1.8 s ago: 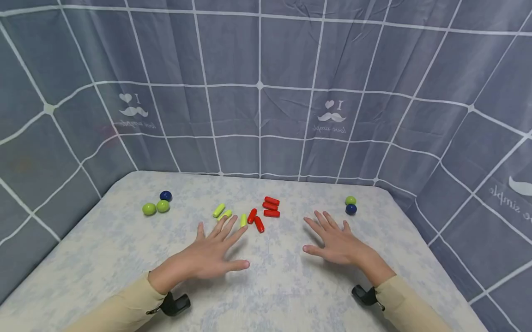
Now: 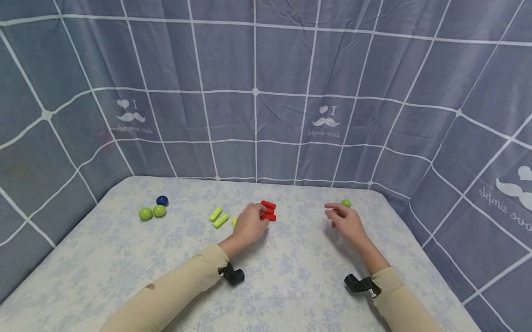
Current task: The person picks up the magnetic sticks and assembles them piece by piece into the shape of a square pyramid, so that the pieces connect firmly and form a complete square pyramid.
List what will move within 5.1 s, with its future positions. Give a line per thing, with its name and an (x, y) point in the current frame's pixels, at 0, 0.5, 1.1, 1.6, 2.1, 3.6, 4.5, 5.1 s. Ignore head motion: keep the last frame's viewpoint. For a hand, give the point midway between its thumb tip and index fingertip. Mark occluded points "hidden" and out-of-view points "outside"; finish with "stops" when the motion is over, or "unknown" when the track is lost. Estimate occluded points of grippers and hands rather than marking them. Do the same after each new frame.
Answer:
red magnetic stick: (269, 218) (269, 217) (269, 217) (269, 220) (270, 224) (271, 237) stops
blue magnetic ball: hidden hidden (345, 213) (345, 213) (345, 212) (339, 215) (322, 224) (300, 229)
left hand: (263, 216) (265, 215) (263, 217) (262, 221) (265, 226) (266, 241) stops
right hand: (324, 209) (333, 206) (345, 205) (348, 207) (348, 209) (339, 215) (320, 223) (298, 229)

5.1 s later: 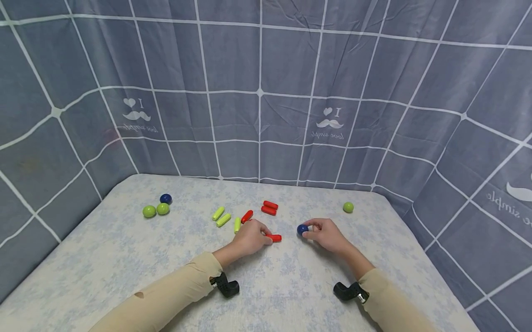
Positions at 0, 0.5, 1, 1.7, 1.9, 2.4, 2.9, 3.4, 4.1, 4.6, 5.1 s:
blue magnetic ball: (303, 230) (291, 236) stops
left hand: (269, 241) (270, 241) (271, 241) (271, 236) (266, 231) (237, 220) (201, 209) (172, 204) (156, 209) (156, 209) (161, 210)
right hand: (300, 230) (287, 235) stops

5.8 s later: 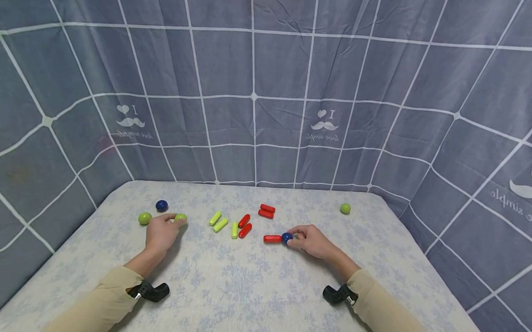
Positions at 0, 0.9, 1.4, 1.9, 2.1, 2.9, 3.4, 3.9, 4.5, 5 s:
red magnetic stick: (273, 239) (273, 239) (273, 239) (273, 239) (273, 239) (275, 241) (281, 241) stops
green magnetic ball: (180, 219) (244, 238) (256, 240) (258, 239) (258, 239) (264, 248) (278, 253) (284, 254) stops
left hand: (177, 218) (242, 236) (256, 237) (257, 238) (258, 238) (264, 250) (275, 259) (281, 259) (267, 233) (268, 217)
right hand: (283, 239) (284, 239) (284, 239) (284, 239) (284, 238) (284, 233) (283, 229) stops

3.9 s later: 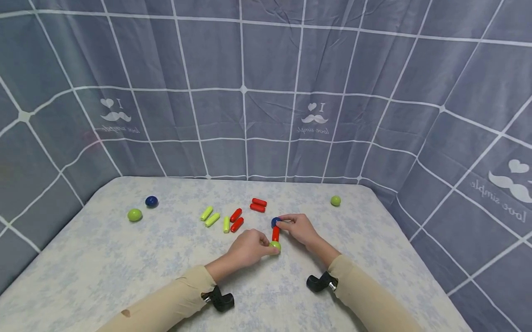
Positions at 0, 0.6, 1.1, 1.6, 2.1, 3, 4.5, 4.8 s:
red magnetic stick: (258, 207) (258, 207) (258, 207) (258, 209) (259, 209) (261, 212) (264, 224) (264, 225)
left hand: (272, 252) (259, 227) (259, 211) (257, 209) (254, 208) (257, 213) (261, 225) (261, 224)

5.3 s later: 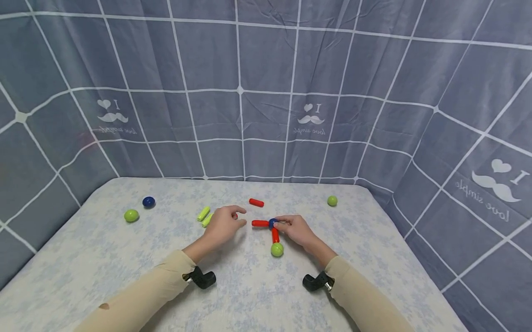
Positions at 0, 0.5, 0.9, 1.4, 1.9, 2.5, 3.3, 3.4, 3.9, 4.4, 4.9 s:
green magnetic ball: (131, 215) (131, 215) (131, 215) (131, 215) (131, 215) (132, 215) (144, 215) (149, 214) (177, 213) (197, 216) (220, 225)
left hand: (243, 218) (211, 211) (191, 207) (158, 206) (136, 207) (126, 214) (139, 214) (143, 213) (175, 211) (197, 214) (221, 225)

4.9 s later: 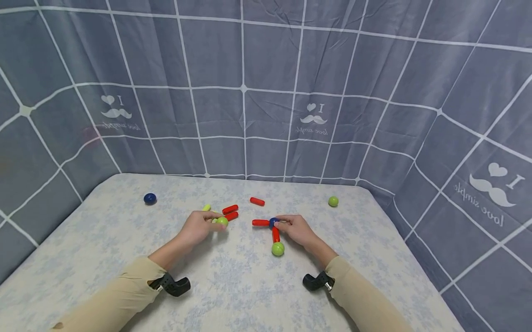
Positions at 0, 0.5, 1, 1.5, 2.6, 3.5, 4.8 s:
blue magnetic ball: (274, 222) (275, 222) (274, 222) (275, 222) (277, 226) (277, 225) (290, 243)
green magnetic ball: (278, 249) (278, 249) (278, 249) (278, 249) (278, 249) (284, 251) (259, 246)
red magnetic stick: (261, 222) (261, 222) (261, 222) (261, 222) (261, 222) (266, 228) (285, 230)
green magnetic ball: (222, 222) (238, 227) (245, 226) (247, 224) (250, 229) (252, 229) (281, 219)
left hand: (223, 223) (238, 228) (246, 226) (247, 224) (249, 228) (282, 256) (262, 248)
right hand: (271, 222) (271, 221) (272, 222) (272, 222) (274, 225) (274, 224) (286, 232)

